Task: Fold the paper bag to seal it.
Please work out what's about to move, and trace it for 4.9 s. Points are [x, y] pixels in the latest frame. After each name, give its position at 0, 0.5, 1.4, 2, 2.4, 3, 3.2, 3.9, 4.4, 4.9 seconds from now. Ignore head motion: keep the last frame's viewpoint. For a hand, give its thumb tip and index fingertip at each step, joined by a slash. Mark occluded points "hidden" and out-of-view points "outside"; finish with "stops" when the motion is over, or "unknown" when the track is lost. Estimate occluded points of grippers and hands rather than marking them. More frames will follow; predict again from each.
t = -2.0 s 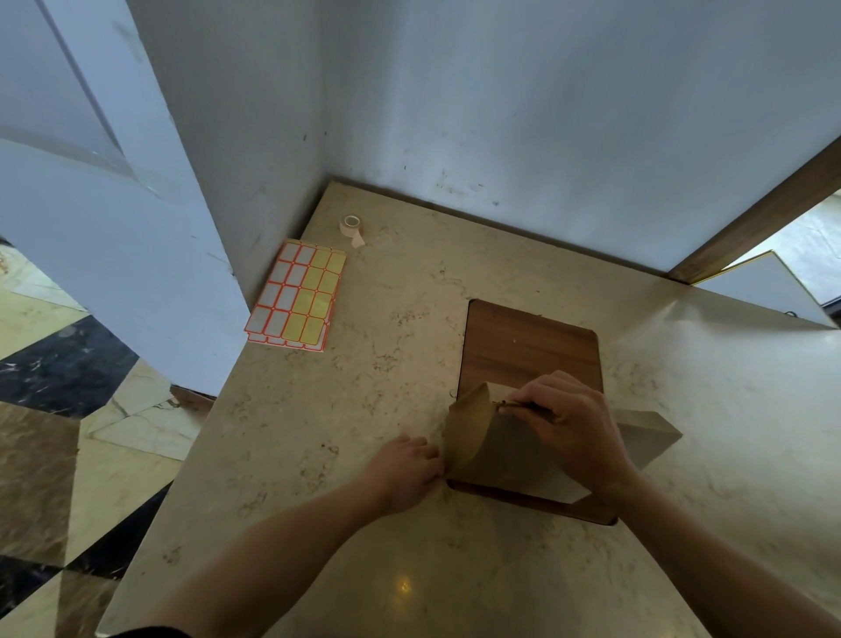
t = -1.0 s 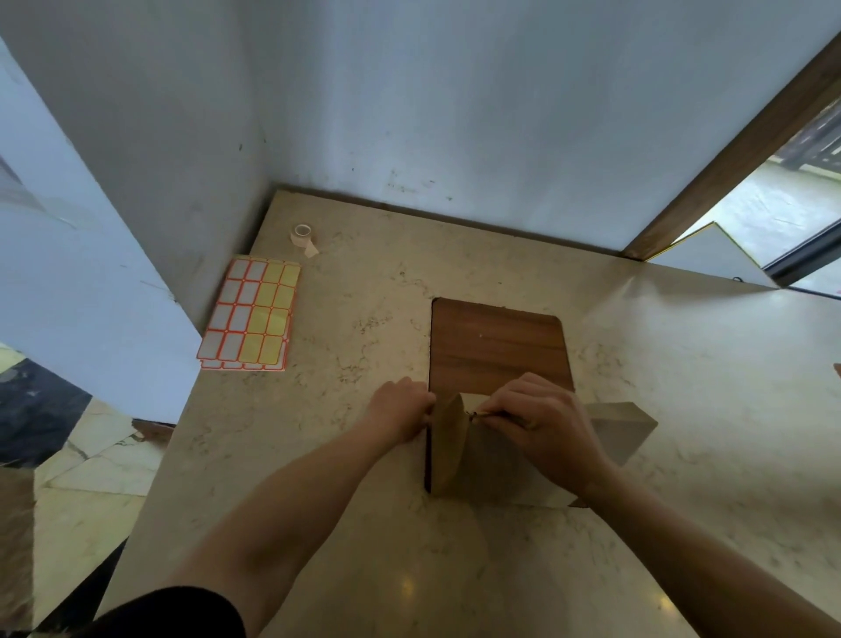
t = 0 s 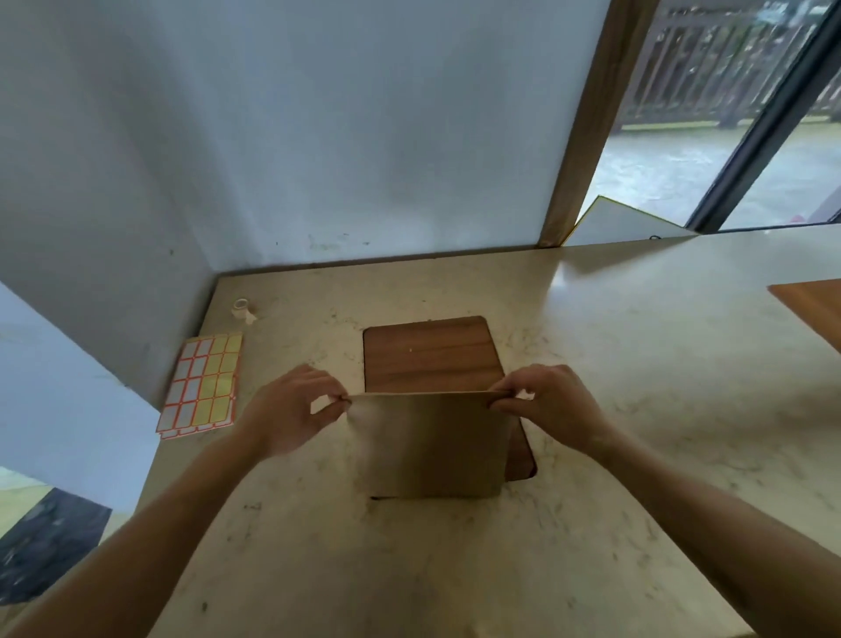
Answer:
brown paper bag: [430, 441] [426, 450] [417, 450] [415, 445] [419, 441] [409, 452] [425, 446] [414, 454] [432, 442] [436, 431]
left hand: [346, 402]/[344, 401] [487, 399]/[484, 394] [479, 383]/[469, 388] [472, 374]/[467, 379] [490, 367]/[489, 367] [496, 385]/[493, 389] [496, 382]/[488, 387] [494, 395]/[491, 396] [494, 373]/[494, 367] [434, 392]/[426, 389]
right hand: [493, 405]/[488, 396] [498, 400]/[498, 394] [477, 402]/[472, 399] [504, 393]/[502, 400] [499, 391]/[495, 389] [497, 469]/[503, 468] [512, 484]/[512, 481] [496, 423]/[494, 424] [500, 363]/[484, 354] [498, 384]/[497, 382]

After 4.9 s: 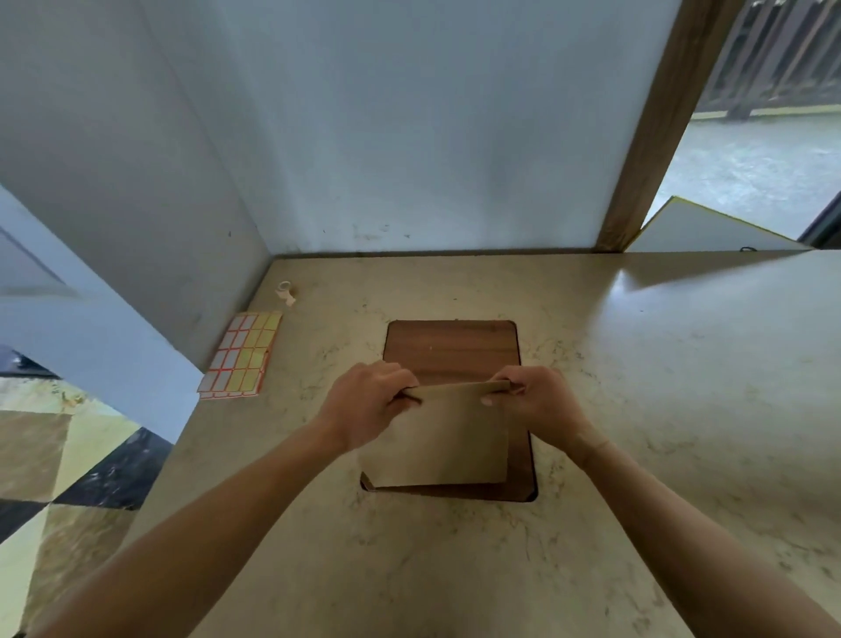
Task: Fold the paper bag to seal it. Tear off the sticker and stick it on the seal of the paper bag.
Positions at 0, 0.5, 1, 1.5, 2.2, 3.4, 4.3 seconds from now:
brown paper bag: [438, 434] [419, 415] [425, 418] [419, 418] [445, 398] stops
left hand: [413, 396]/[407, 391] [348, 372]/[350, 372] [352, 379]/[353, 373] [339, 383]/[341, 359] [219, 384]/[221, 379] [232, 376]/[214, 375] [199, 366]/[201, 367]
right hand: [485, 397]/[484, 396] [448, 373]/[441, 368] [457, 379]/[451, 374] [382, 372]/[387, 350] [216, 356]/[226, 361] [253, 399]/[256, 385] [241, 384]/[252, 356]

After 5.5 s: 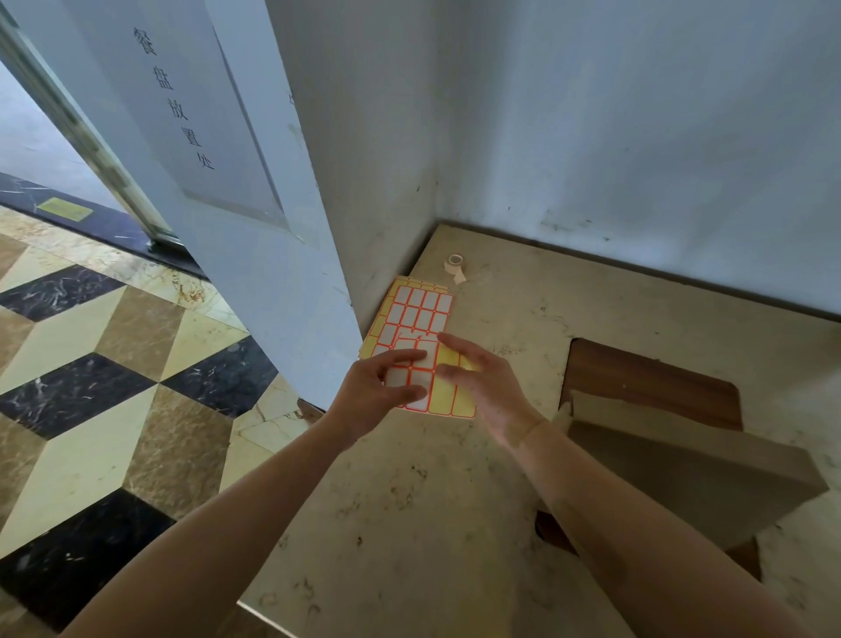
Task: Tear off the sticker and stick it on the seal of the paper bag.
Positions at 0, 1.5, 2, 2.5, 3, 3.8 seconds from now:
partly used sheet of red-bordered stickers: [430, 378] [433, 384] [431, 377] [413, 353] [398, 346] [409, 343]
white sticker with red border: hidden [421, 363] [417, 356] [382, 370] [357, 383] [369, 376]
left hand: [426, 386]/[424, 356] [417, 391]/[414, 374] [411, 401]/[404, 380] [371, 377]/[367, 377] [350, 378]/[348, 372] [364, 369]/[362, 368]
right hand: [436, 368]/[438, 335] [439, 362]/[436, 354] [444, 352]/[441, 346] [420, 330]/[416, 328] [405, 369]/[384, 348] [420, 368]/[413, 342]

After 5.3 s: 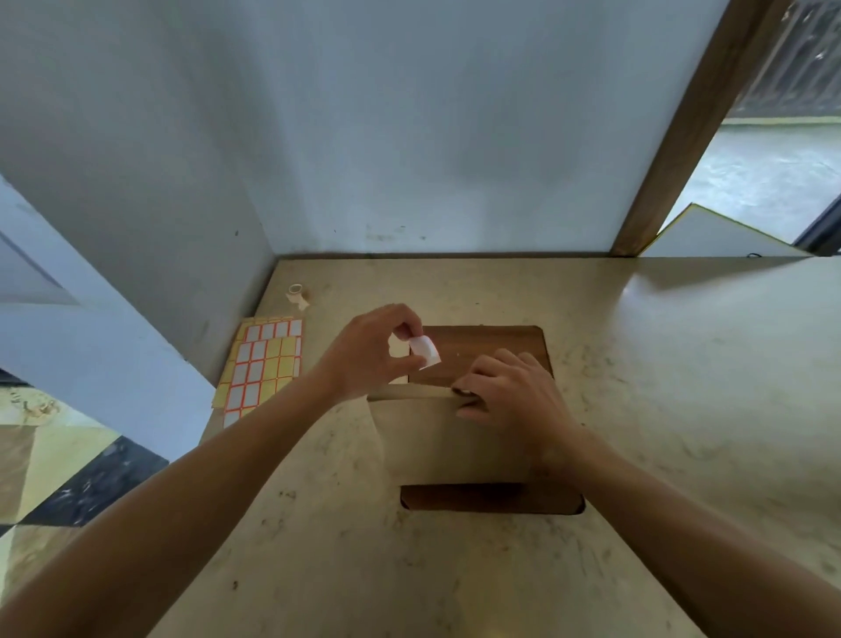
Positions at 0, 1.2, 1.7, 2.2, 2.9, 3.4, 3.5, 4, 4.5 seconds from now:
brown paper bag: [460, 437] [444, 455] [442, 455] [442, 457] [440, 458] [439, 464] [439, 464] [443, 460] [451, 457]
white sticker with red border: [424, 350] [466, 423] [466, 426] [466, 427] [466, 433] [463, 438] [463, 438] [462, 426] [462, 413]
left hand: [423, 365]/[420, 339] [461, 432]/[471, 414] [458, 432]/[475, 417] [467, 419]/[475, 417] [472, 424]/[475, 424] [479, 433]/[476, 418] [479, 432]/[474, 407] [466, 414]/[481, 425] [462, 423]/[473, 407]
right hand: [458, 405]/[457, 390] [471, 446]/[473, 441] [472, 443]/[474, 438] [473, 447]/[470, 444] [471, 452]/[467, 443] [467, 453]/[467, 445] [466, 454]/[466, 446] [469, 436]/[469, 430] [471, 410]/[472, 404]

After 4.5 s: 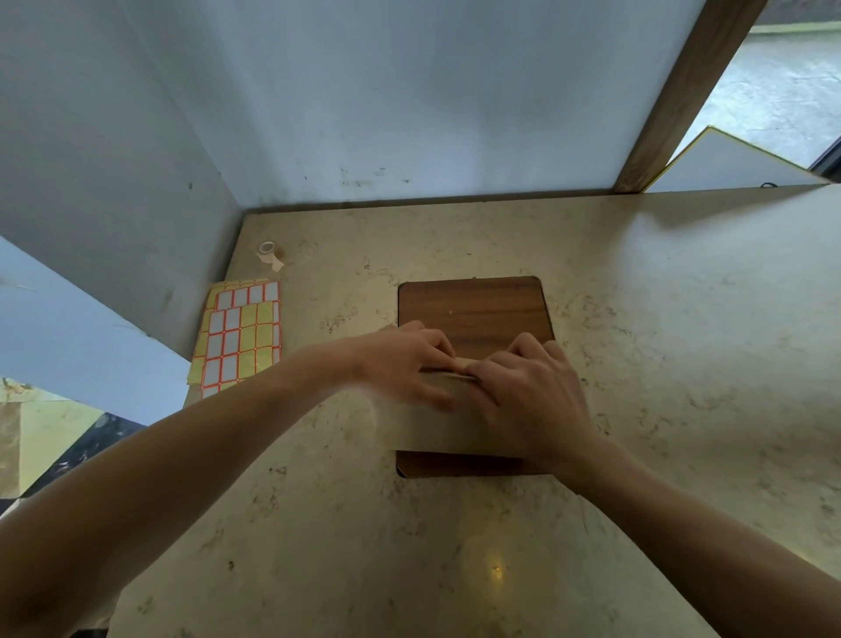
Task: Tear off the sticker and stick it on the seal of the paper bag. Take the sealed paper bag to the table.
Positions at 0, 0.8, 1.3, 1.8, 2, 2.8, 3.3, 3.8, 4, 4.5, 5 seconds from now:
brown paper bag: [447, 418] [458, 412] [458, 406] [454, 403] [455, 402] [464, 342] [556, 348] outside outside hidden hidden
white sticker with red border: [457, 385] [456, 363] hidden hidden hidden hidden hidden hidden hidden hidden hidden
left hand: [458, 397]/[470, 376] [443, 372]/[442, 363] [387, 373]/[392, 351] [366, 369]/[368, 353] [370, 364]/[373, 355] [376, 283]/[378, 278] [476, 258]/[480, 250] [827, 431]/outside outside unknown
right hand: [467, 382]/[469, 374] [476, 365]/[472, 362] [531, 378]/[527, 359] [538, 355]/[536, 334] [537, 353]/[535, 337] [565, 283]/[568, 271] [720, 318]/[730, 297] outside unknown

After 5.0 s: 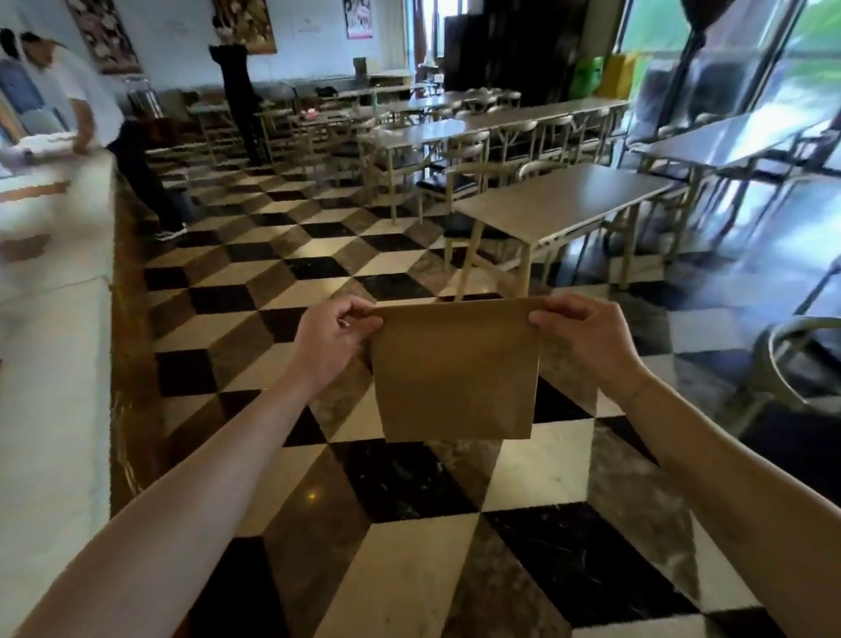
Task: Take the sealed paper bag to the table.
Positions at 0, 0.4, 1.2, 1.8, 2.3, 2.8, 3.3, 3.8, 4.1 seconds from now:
brown paper bag: [456, 370] [591, 403] outside outside outside outside outside outside outside
left hand: [380, 315]/[380, 311] [528, 326]/[531, 322] outside outside outside outside outside outside outside
right hand: [530, 313]/[530, 303] [703, 382]/[710, 371] outside unknown

